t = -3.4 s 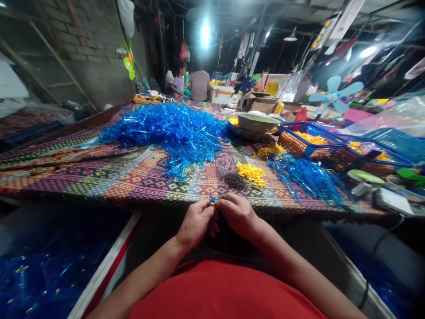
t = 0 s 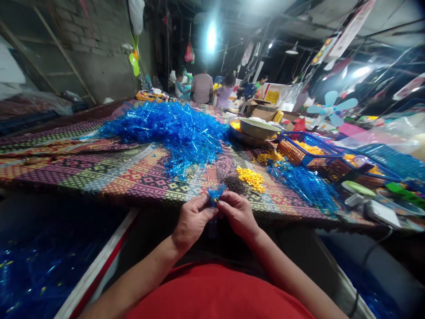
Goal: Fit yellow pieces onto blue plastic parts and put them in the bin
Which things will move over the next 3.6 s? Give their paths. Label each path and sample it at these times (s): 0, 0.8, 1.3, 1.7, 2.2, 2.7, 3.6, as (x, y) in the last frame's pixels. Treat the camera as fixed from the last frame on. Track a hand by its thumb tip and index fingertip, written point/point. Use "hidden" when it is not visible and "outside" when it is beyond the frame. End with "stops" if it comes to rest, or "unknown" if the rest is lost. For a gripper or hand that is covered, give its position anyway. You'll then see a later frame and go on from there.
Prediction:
blue plastic part with yellow piece: (212, 213) (213, 213) (204, 206) (205, 206) (203, 199) (222, 208) (215, 210)
translucent blue plastic part: (216, 192) (223, 189) (200, 189) (200, 185) (204, 193) (224, 205) (217, 209)
left hand: (220, 207)/(224, 199) (214, 208)/(215, 192) (211, 194)/(211, 191) (213, 194)/(208, 190) (214, 207)/(213, 198) (220, 222)/(221, 221) (212, 219)/(218, 211)
right hand: (218, 203)/(218, 203) (218, 199)/(215, 202) (204, 216)/(209, 220) (208, 216)/(212, 227) (214, 220)/(209, 203) (208, 215)/(214, 200) (218, 213)/(214, 206)

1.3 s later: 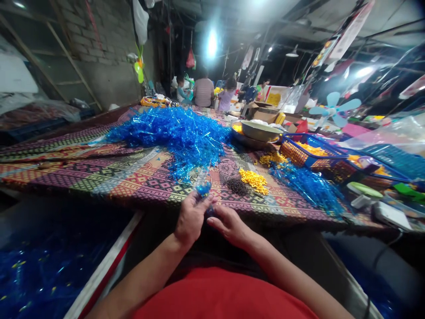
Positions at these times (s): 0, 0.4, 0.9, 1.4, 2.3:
blue plastic part with yellow piece: (208, 207) (210, 207) (207, 201) (226, 209) (219, 212)
translucent blue plastic part: (204, 191) (204, 186) (208, 194) (228, 206) (221, 210)
left hand: (215, 196)/(215, 193) (217, 196)/(212, 191) (218, 208)/(217, 199) (224, 223)/(225, 221) (217, 220)/(222, 212)
right hand: (208, 217)/(213, 221) (212, 217)/(216, 228) (218, 221)/(213, 204) (212, 216)/(218, 201) (222, 214)/(218, 208)

